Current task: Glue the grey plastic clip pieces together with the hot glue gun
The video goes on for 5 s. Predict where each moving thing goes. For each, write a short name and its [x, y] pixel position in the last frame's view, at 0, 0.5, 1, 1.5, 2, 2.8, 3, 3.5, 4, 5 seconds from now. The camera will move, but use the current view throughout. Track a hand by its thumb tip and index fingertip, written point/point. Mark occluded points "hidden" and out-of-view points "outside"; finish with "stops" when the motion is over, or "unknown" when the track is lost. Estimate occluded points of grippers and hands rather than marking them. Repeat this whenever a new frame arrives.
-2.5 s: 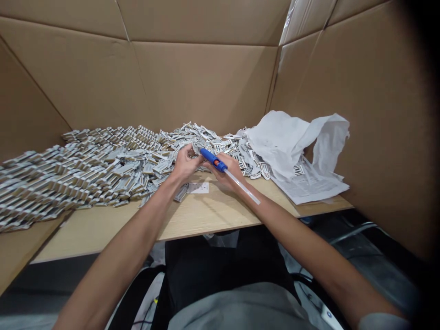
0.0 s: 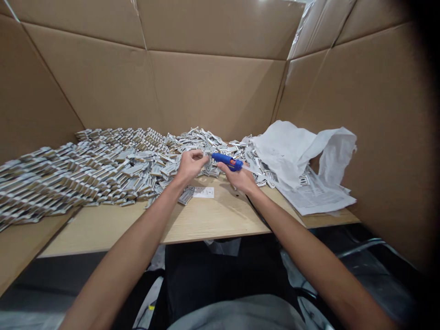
blue hot glue gun: [228, 161] [224, 164] [226, 157] [236, 155] [235, 155] [242, 151] [245, 151] [234, 162] [224, 197] [231, 151]
grey plastic clip pieces: [203, 155] [202, 157] [201, 157] [174, 146] hidden hidden hidden hidden hidden hidden
left hand: [210, 158]/[203, 164] [210, 159]/[201, 166] [209, 159]/[200, 166] [180, 150]/[178, 153] [155, 151]/[156, 150] [194, 172]/[200, 170] [200, 173]/[202, 171] [198, 158]/[200, 162] [187, 141]/[189, 145] [217, 170]/[221, 157]
right hand: [218, 164]/[228, 174] [213, 166]/[226, 176] [218, 162]/[226, 169] [227, 156]/[234, 168] [226, 155]/[234, 168] [231, 160]/[234, 164] [230, 157]/[236, 162] [225, 178]/[230, 178] [230, 210]/[227, 205] [223, 163]/[225, 156]

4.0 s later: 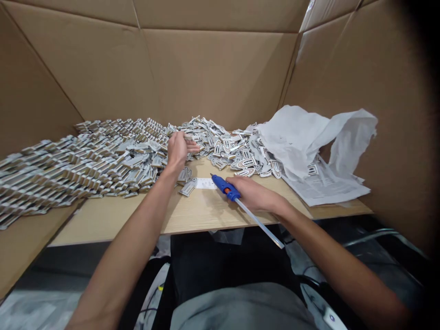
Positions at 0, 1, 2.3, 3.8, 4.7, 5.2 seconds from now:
blue hot glue gun: [226, 188] [234, 139] [230, 141] [228, 146] [222, 149] [238, 138]
grey plastic clip pieces: hidden [216, 152] [216, 154] [203, 145] stops
left hand: [187, 130]/[189, 134] [219, 160]/[223, 146] [221, 159]/[222, 150] [211, 152]/[210, 139] [211, 151]/[209, 137] [206, 144]/[201, 142]
right hand: [233, 201]/[229, 196] [225, 153]/[227, 145] [220, 153]/[230, 147] [219, 150]/[220, 162] [211, 154]/[219, 163] [229, 140]/[236, 148]

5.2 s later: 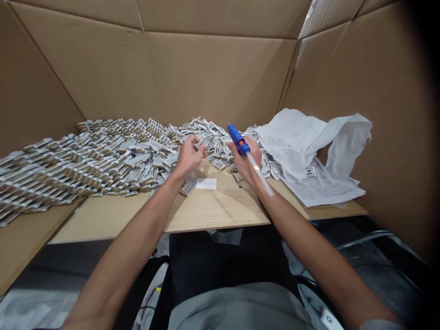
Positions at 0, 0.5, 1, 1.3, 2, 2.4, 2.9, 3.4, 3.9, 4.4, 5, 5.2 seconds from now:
blue hot glue gun: [238, 139] [230, 146] [230, 146] [230, 146] [228, 147] [225, 149] [226, 146] [245, 135] [242, 136] [244, 136] [235, 154] [232, 165]
grey plastic clip pieces: [201, 143] [203, 140] [204, 141] [204, 141] [203, 143] [203, 143] [204, 143] [155, 126] [126, 130] [126, 131] hidden hidden
left hand: [207, 145]/[202, 143] [208, 144]/[204, 147] [208, 146]/[205, 148] [208, 146]/[205, 147] [209, 148]/[205, 147] [210, 147]/[203, 146] [216, 147]/[207, 147] [168, 131]/[162, 137] [135, 136]/[133, 137] [131, 133]/[132, 138] [215, 161]/[220, 161] [216, 168]/[223, 166]
right hand: [229, 142]/[236, 149] [222, 149]/[229, 161] [222, 150]/[228, 160] [221, 150]/[227, 161] [218, 149]/[224, 159] [215, 152]/[224, 162] [215, 149]/[221, 157] [236, 135]/[232, 149] [232, 136]/[233, 151] [234, 139]/[235, 151] [233, 167]/[232, 165] [234, 182]/[232, 175]

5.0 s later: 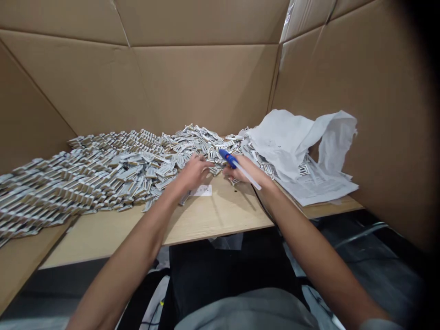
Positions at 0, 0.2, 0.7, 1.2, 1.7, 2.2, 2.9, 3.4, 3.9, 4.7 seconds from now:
blue hot glue gun: [228, 159] [227, 171] [227, 170] [233, 152] [235, 152] [234, 151] [238, 149] [252, 144] [240, 148] [246, 146]
left hand: [209, 168]/[215, 167] [211, 174]/[218, 171] [208, 173]/[209, 174] [218, 166]/[217, 162] [222, 172]/[224, 165] [222, 163]/[217, 158] [223, 161]/[220, 163] [220, 160]/[218, 161] [222, 160]/[219, 161] [225, 163]/[222, 165]
right hand: [228, 172]/[227, 170] [230, 187]/[228, 181] [229, 183]/[227, 181] [227, 158]/[227, 165] [227, 158]/[234, 164] [225, 157]/[229, 164] [220, 159]/[223, 161] [233, 150]/[239, 151] [227, 157]/[231, 158] [229, 153]/[233, 156]

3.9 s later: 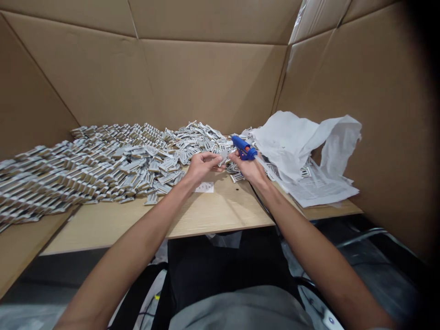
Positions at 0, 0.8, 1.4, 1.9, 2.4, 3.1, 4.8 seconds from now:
blue hot glue gun: [244, 147] [250, 145] [247, 146] [241, 149] [237, 151] [239, 149] [231, 155]
grey plastic clip pieces: [218, 161] [221, 160] [222, 160] [219, 161] [218, 162] [215, 160] [208, 154]
left hand: [226, 157]/[222, 159] [228, 161]/[225, 162] [227, 166]/[224, 155] [227, 160]/[224, 160] [227, 163]/[223, 161] [222, 160]/[216, 157] [221, 157]/[211, 154]
right hand: [230, 154]/[234, 156] [232, 150]/[236, 154] [234, 153]/[238, 153] [231, 155]/[235, 156] [228, 157]/[235, 159] [230, 156]/[235, 157] [222, 156]/[224, 167]

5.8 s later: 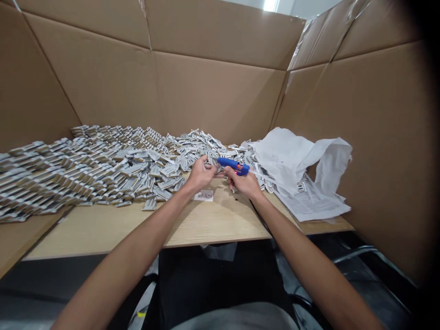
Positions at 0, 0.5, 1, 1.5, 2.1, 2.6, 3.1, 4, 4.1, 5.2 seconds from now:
blue hot glue gun: [233, 165] [234, 166] [233, 165] [231, 166] [228, 167] [246, 158] [235, 163] stops
left hand: [227, 165]/[213, 163] [226, 165]/[216, 162] [225, 165]/[217, 160] [221, 165]/[215, 159] [224, 168]/[216, 162] [216, 161]/[212, 166] stops
right hand: [225, 167]/[229, 182] [224, 167]/[232, 184] [223, 166]/[232, 184] [221, 168]/[230, 182] [220, 171]/[227, 176] [237, 155]/[238, 170] [228, 163]/[228, 179] [226, 165]/[231, 183] stops

